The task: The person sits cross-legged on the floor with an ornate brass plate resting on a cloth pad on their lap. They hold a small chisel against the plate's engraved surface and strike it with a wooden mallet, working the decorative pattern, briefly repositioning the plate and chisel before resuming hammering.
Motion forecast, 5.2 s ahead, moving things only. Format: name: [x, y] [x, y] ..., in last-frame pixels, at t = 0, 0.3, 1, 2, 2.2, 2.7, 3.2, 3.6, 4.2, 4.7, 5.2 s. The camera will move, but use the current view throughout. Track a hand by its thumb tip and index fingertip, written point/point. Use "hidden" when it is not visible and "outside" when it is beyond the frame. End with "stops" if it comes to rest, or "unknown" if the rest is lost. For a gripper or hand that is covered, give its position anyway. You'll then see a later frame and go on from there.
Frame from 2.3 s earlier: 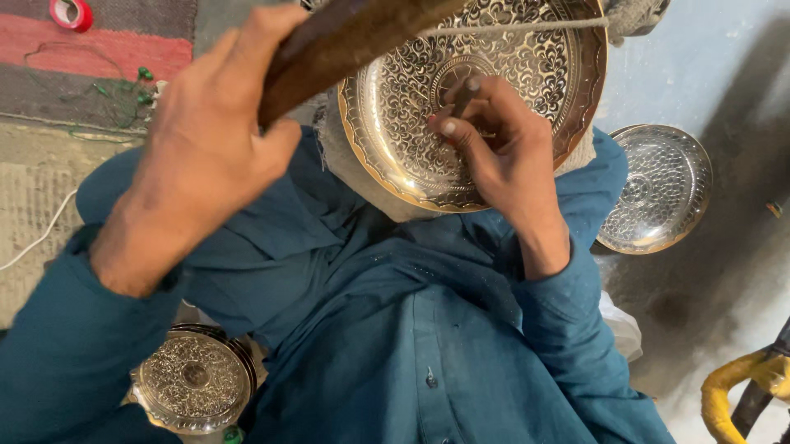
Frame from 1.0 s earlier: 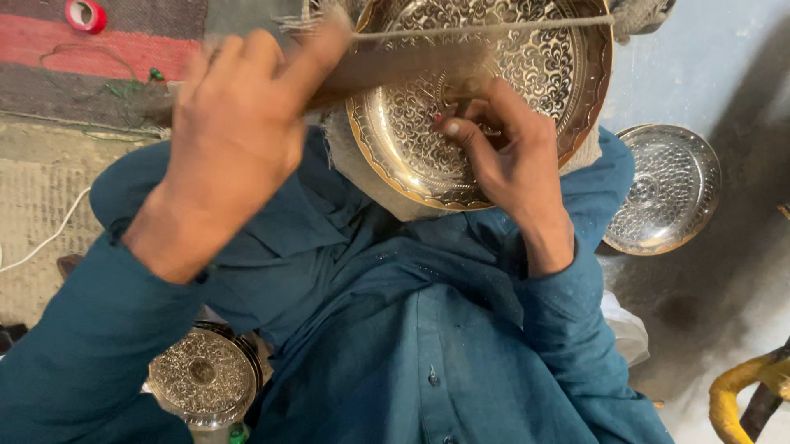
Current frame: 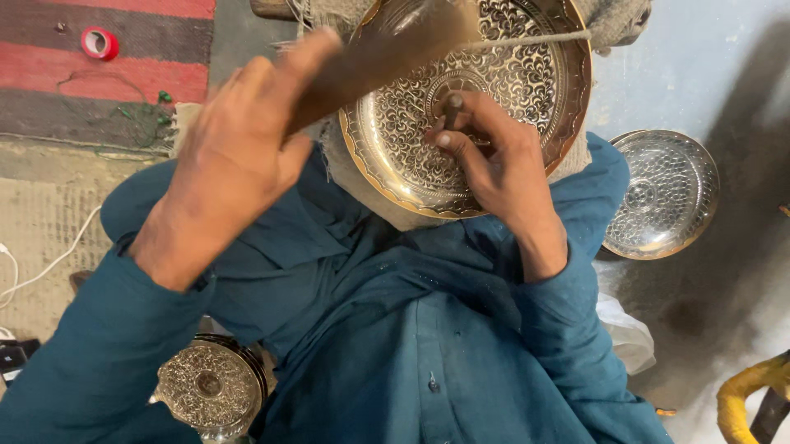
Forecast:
ornate engraved brass plate: [464, 97] [464, 97] [464, 97] [476, 90] [477, 87] [464, 101] stops
wooden mallet stick: [336, 81] [305, 111] [330, 327] [344, 303] [344, 303] [344, 303] [326, 292] [318, 301] [245, 200] [293, 89] [281, 74]
small metal chisel: [451, 117] [452, 116] [652, 61] hidden hidden hidden [624, 186] [443, 139] [421, 127] stops
left hand: [301, 135]/[322, 38] [276, 137]/[311, 58] [326, 299]/[322, 280] [372, 48]/[363, 39] [354, 41]/[355, 50] [275, 129]/[258, 130] [339, 303]/[329, 296] [330, 309]/[319, 276] [253, 237]/[247, 186] [254, 131]/[291, 53] [268, 109]/[325, 26]
right hand: [443, 135]/[448, 116] [447, 133]/[450, 112] [675, 17]/outside [537, 21]/[499, 13] [544, 37]/[510, 31] [570, 20]/[576, 3] [620, 183]/[625, 177] [431, 153]/[440, 129] [408, 139]/[411, 121] [413, 140]/[419, 115] [409, 142]/[415, 122]

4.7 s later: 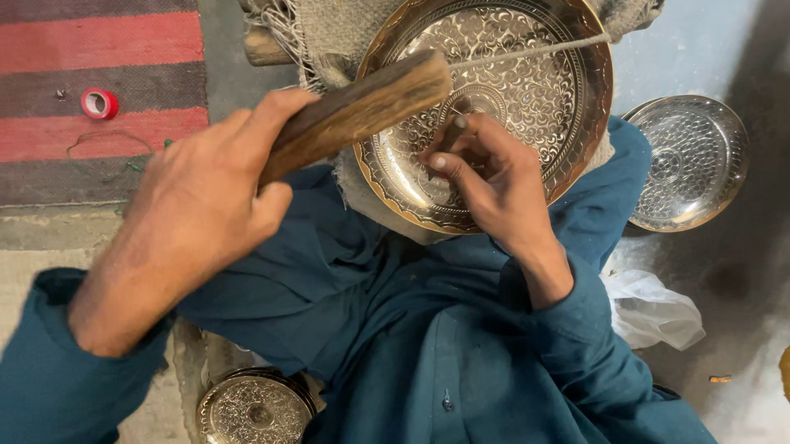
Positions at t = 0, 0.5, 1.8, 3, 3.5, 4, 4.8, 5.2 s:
wooden mallet stick: [309, 133] [295, 121] [301, 115] [297, 124] [291, 112] [320, 97] [323, 100] [320, 121]
small metal chisel: [448, 139] [447, 140] [447, 141] [447, 146] [449, 144] [448, 146] [493, 127] [447, 146]
left hand: [275, 182]/[302, 98] [286, 158]/[334, 65] [276, 152]/[327, 59] [275, 138]/[339, 77] [273, 123]/[339, 61] [284, 124]/[336, 40] [279, 157]/[310, 67] [280, 172]/[300, 96]
right hand: [436, 159]/[439, 132] [432, 161]/[435, 140] [433, 162]/[437, 133] [434, 164]/[437, 142] [437, 164]/[441, 134] [438, 164]/[448, 130] [474, 136]/[481, 121] [435, 168]/[436, 136]

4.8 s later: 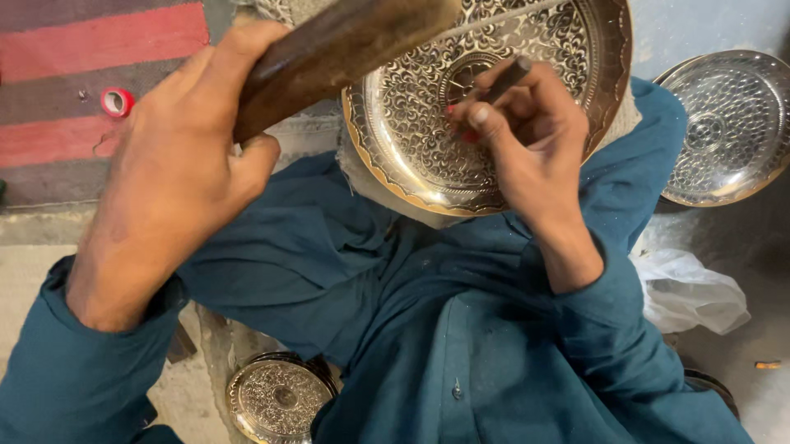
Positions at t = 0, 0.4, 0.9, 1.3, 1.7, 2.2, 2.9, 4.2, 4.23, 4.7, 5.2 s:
wooden mallet stick: [296, 72] [300, 96] [251, 93] [308, 124] [316, 126] [296, 130] [307, 97] [311, 112] [311, 121] [308, 133] [309, 102]
small metal chisel: [494, 91] [445, 116] [458, 107] [447, 117] [446, 118] [450, 124] [445, 123] stops
left hand: [258, 138]/[274, 33] [264, 155]/[272, 69] [221, 123]/[259, 34] [290, 188]/[278, 104] [299, 192]/[286, 110] [285, 151]/[314, 59] [290, 160]/[284, 49] [295, 164]/[300, 55] [290, 158]/[304, 59] [289, 159]/[315, 75] [302, 163]/[287, 60]
right hand: [474, 103]/[480, 85] [433, 142]/[431, 106] [449, 128]/[448, 104] [442, 143]/[438, 104] [439, 142]/[442, 106] [436, 141]/[439, 109] [436, 146]/[435, 111] [438, 144]/[438, 113] [439, 144]/[439, 114] [439, 145]/[445, 128] [439, 147]/[435, 119]

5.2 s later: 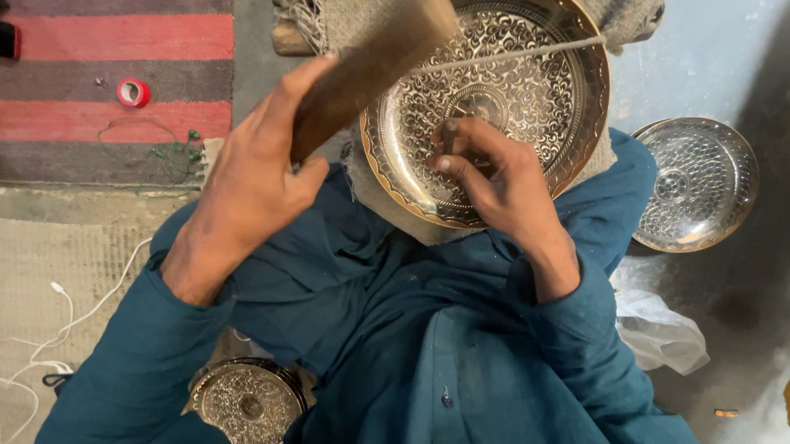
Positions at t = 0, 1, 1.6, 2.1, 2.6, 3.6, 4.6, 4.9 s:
wooden mallet stick: [337, 101] [341, 132] [341, 132] [342, 112] [293, 181] [352, 118] [332, 132] [326, 127]
small metal chisel: [447, 143] [446, 144] [447, 146] [447, 146] [472, 129] [461, 136] stops
left hand: [320, 156]/[326, 61] [314, 157]/[355, 84] [309, 155]/[355, 83] [317, 158]/[333, 69] [329, 214]/[311, 183] [322, 172]/[346, 72] [301, 143]/[354, 71] [299, 138]/[355, 72]
right hand: [443, 160]/[441, 135] [444, 160]/[445, 140] [446, 161]/[444, 141] [445, 163]/[439, 140] [466, 150]/[469, 130] [453, 154]/[454, 126] stops

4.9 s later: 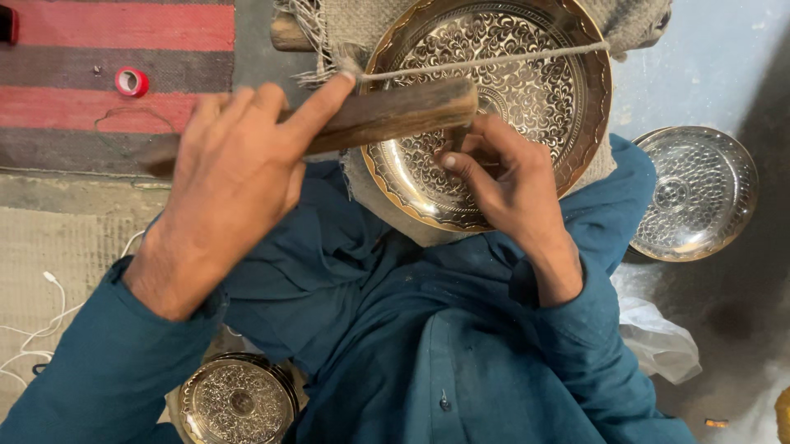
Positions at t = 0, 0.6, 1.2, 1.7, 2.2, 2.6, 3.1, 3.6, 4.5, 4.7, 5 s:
wooden mallet stick: [318, 128] [338, 117] [348, 102] [339, 133] [335, 124] [327, 123] [334, 114] [340, 86] [353, 106] [356, 99] [301, 154]
small metal chisel: [454, 141] [457, 141] [459, 138] [458, 143] [459, 142] [460, 140] [459, 140] [461, 141] [463, 141] [463, 142] [586, 128]
left hand: [291, 137]/[349, 72] [306, 160]/[342, 66] [309, 158]/[334, 60] [304, 153]/[352, 77] [301, 148]/[352, 67] [299, 138]/[354, 68] [296, 132]/[349, 60] [295, 132]/[349, 69] [314, 159]/[345, 55] [326, 153]/[344, 56] [297, 198]/[279, 125]
right hand: [448, 159]/[451, 125] [450, 161]/[454, 124] [452, 157]/[455, 127] [451, 158]/[456, 125] [451, 159]/[457, 131] [453, 158]/[455, 128] [453, 160]/[456, 125] [454, 157]/[459, 129] [455, 159]/[460, 125] [453, 157]/[461, 128] [563, 128]/[582, 121]

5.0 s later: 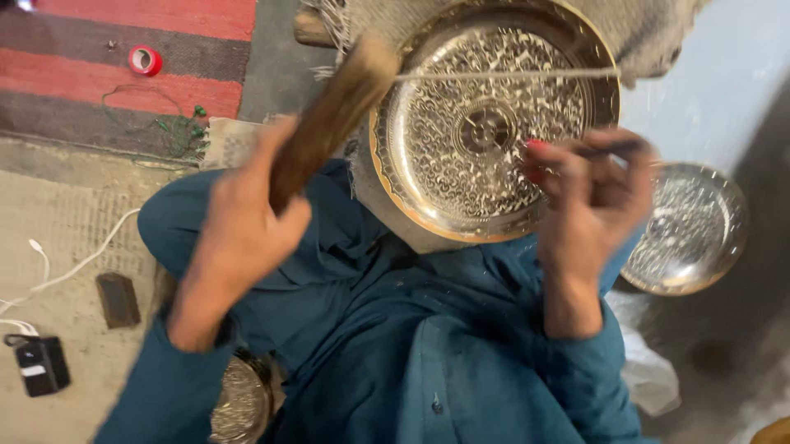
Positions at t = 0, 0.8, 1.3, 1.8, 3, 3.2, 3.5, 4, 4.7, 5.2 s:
wooden mallet stick: [309, 148] [328, 324] [328, 324] [324, 309] [300, 132] [309, 126] [292, 134] [297, 118] [324, 139] [317, 92]
small metal chisel: [590, 152] [704, 115] [697, 59] [460, 125] [427, 116] [426, 117] [427, 117] [431, 113] [443, 109] [442, 110]
left hand: [299, 191]/[290, 116] [410, 226]/[390, 226] [388, 167]/[373, 147] [346, 317]/[335, 287] [303, 182]/[293, 99] [298, 176]/[298, 88] [292, 166]/[294, 84] [284, 170]/[277, 84] [309, 193]/[299, 136] [301, 148]/[300, 60]
right hand: [569, 150]/[587, 144] [684, 121]/[701, 111] [683, 71]/[699, 53] [461, 147]/[461, 109] [425, 139]/[438, 132] [425, 139]/[434, 131] [424, 139]/[430, 125] [429, 133]/[435, 124] [433, 128]/[433, 108] [431, 129]/[433, 105]

